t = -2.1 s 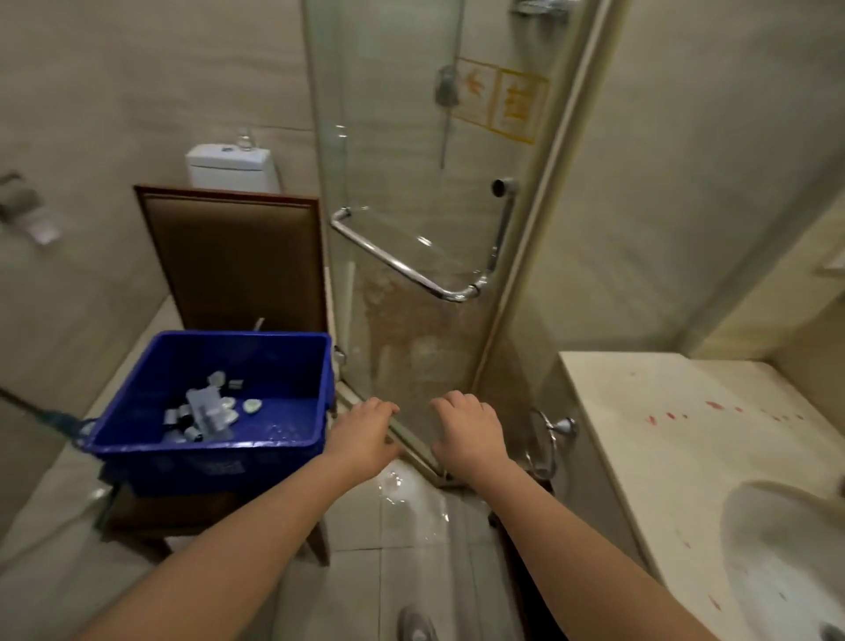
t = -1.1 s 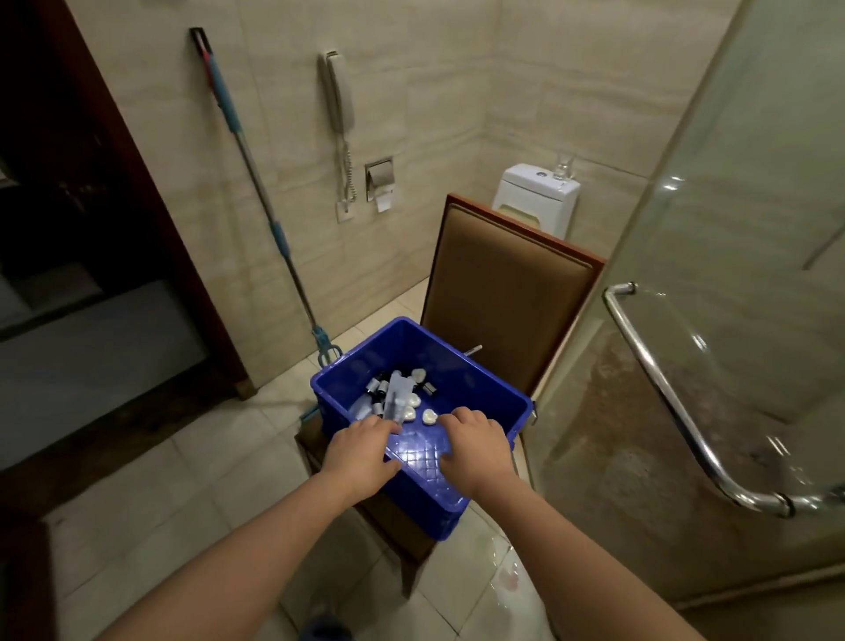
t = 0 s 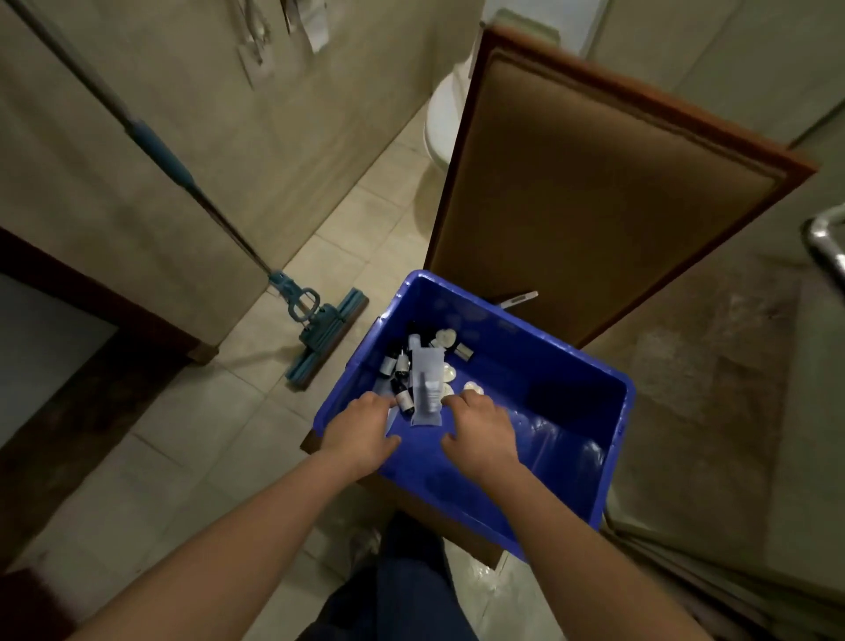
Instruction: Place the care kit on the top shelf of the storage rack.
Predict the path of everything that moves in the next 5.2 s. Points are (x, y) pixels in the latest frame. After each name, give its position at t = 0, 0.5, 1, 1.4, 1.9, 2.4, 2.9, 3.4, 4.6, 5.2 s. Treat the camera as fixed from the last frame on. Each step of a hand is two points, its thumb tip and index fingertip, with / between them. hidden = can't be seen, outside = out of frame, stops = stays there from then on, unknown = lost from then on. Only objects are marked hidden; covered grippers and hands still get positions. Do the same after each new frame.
white care kit packet: (428, 385) (428, 385) (428, 385) (419, 379) (424, 372) (445, 386) (506, 382) (733, 550) hidden hidden
white care kit packet: (384, 397) (384, 397) (384, 397) (387, 400) (389, 403) (399, 392) (439, 355) (614, 406) hidden hidden
left hand: (402, 431)/(393, 393) (398, 418)/(382, 396) (387, 418)/(370, 386) (382, 412)/(368, 385) (394, 400)/(375, 400) (401, 394)/(383, 385) (444, 360)/(433, 345) (611, 462)/(610, 358) unknown
right hand: (452, 427)/(445, 396) (439, 408)/(434, 388) (422, 399)/(442, 374) (425, 397)/(439, 388) (427, 389)/(437, 391) (445, 399)/(472, 365) (509, 395)/(545, 351) (708, 566)/(773, 546) unknown

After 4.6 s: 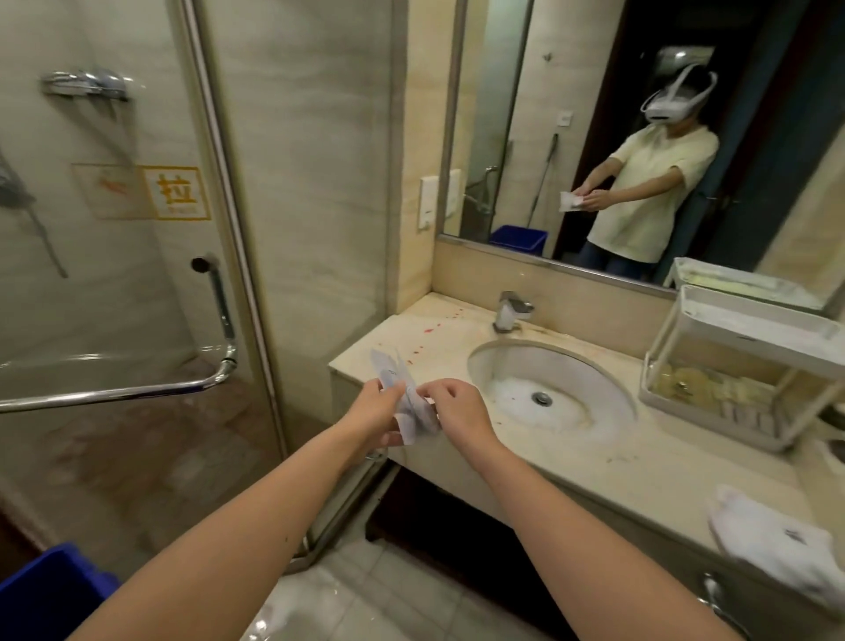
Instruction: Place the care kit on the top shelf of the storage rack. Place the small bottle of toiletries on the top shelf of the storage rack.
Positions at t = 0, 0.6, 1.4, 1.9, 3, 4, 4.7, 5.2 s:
white care kit packet: (415, 394) (581, 391) (703, 330) (770, 308) (810, 336) (826, 349) (826, 349) hidden
white care kit packet: (392, 389) (557, 374) (686, 315) (751, 293) (811, 322) hidden (789, 313) hidden
left hand: (403, 387)/(416, 395) (565, 405)/(575, 388) (686, 344)/(685, 328) (751, 319)/(738, 294) (788, 336)/(793, 346) (741, 314)/(748, 305) (567, 334)/(569, 320) (456, 345)/(452, 329)
right hand: (430, 391)/(413, 399) (575, 408)/(587, 389) (687, 348)/(722, 329) (756, 325)/(785, 305) (830, 337)/(828, 345) (771, 321)/(767, 311) (588, 336)/(588, 319) (487, 347)/(480, 328)

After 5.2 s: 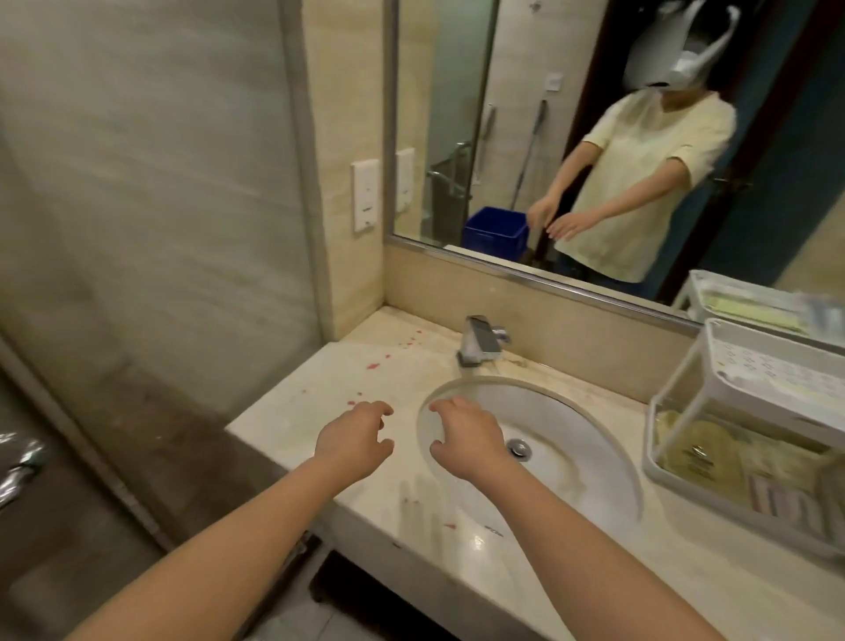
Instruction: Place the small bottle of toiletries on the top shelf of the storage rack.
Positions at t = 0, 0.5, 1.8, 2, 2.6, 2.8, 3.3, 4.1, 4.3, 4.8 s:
left hand: (392, 432)/(390, 402) (255, 466)/(246, 434) outside outside unknown
right hand: (438, 437)/(432, 401) (309, 449)/(293, 416) outside outside outside outside outside outside outside outside

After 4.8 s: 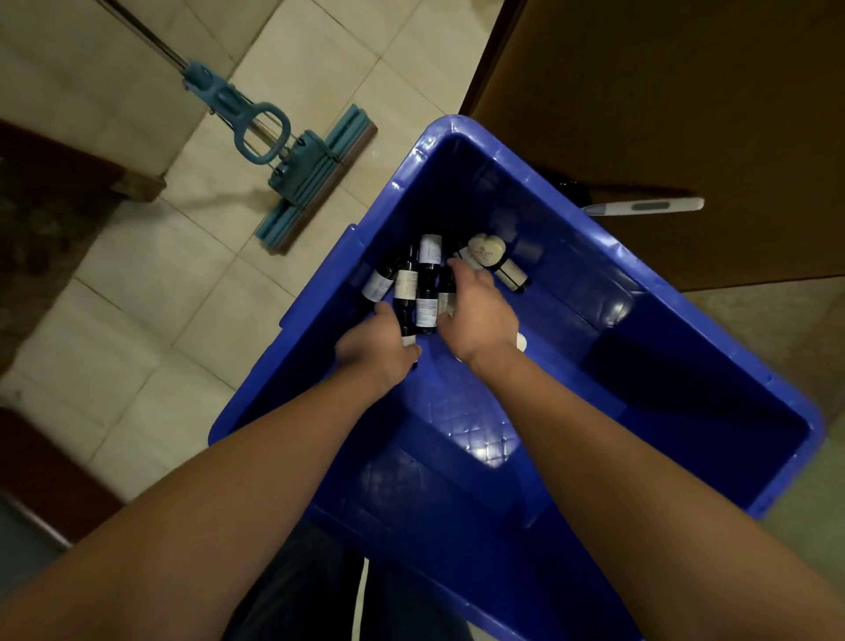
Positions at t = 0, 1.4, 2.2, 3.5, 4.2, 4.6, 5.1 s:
small dark bottle with cream label: (408, 338) (448, 395) (438, 404) (600, 476) hidden hidden hidden
small dark bottle with cream label: (446, 299) (469, 470) (455, 458) outside hidden hidden hidden
left hand: (414, 341)/(387, 318) (465, 398)/(461, 399) (453, 412)/(442, 409) (639, 496)/(595, 492) unknown
right hand: (450, 312)/(451, 260) (513, 408)/(494, 388) (470, 460)/(456, 433) (628, 598)/(633, 558) unknown

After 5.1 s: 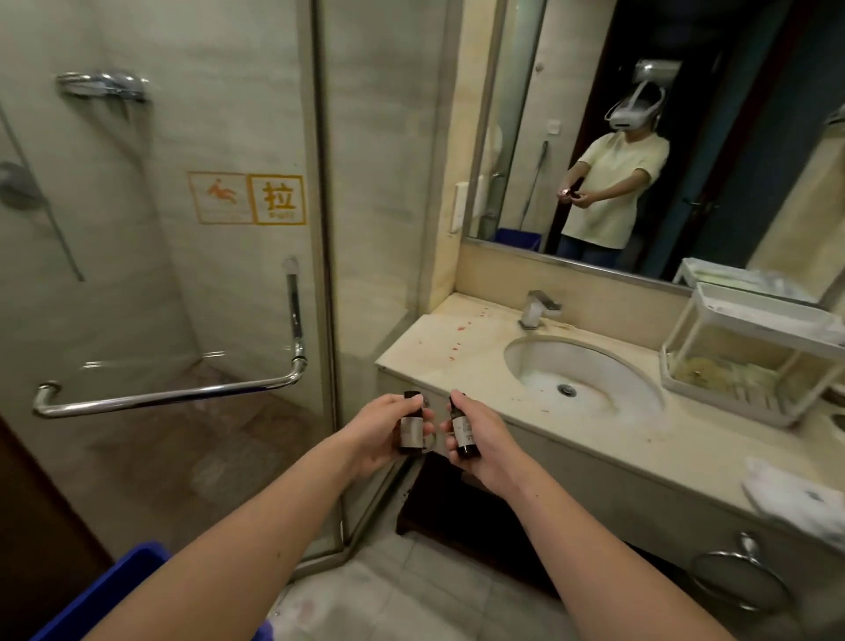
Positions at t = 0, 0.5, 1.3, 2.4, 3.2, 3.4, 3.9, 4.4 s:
small dark bottle with cream label: (412, 426) (549, 421) (702, 320) (748, 252) (711, 281) (709, 282) (707, 282) (717, 276)
small dark bottle with cream label: (462, 431) (604, 426) (736, 331) (768, 254) (725, 282) (721, 284) (718, 285) (727, 280)
left hand: (423, 399)/(423, 406) (543, 392)/(566, 401) (714, 301)/(722, 301) (753, 241)/(760, 237) (714, 274)/(718, 270) (711, 276)/(716, 271) (708, 275)/(710, 264) (704, 270)/(702, 261)
right hand: (448, 393)/(443, 411) (590, 391)/(585, 405) (730, 309)/(724, 310) (765, 247)/(764, 239) (724, 280)/(722, 270) (722, 280)/(719, 272) (720, 282)/(723, 273) (728, 277)/(736, 266)

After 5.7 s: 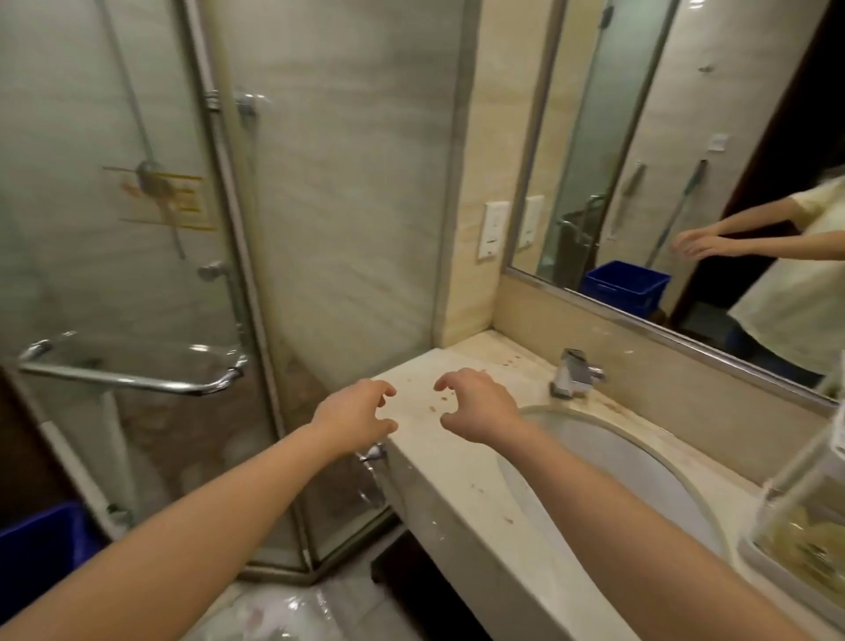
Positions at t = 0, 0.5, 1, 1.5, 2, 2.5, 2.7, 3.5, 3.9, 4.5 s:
left hand: (399, 420)/(395, 387) (204, 463)/(195, 430) (37, 507)/(10, 482) outside outside outside outside outside outside outside
right hand: (449, 412)/(435, 383) (249, 443)/(233, 415) (91, 469)/(57, 457) outside outside outside outside outside outside outside

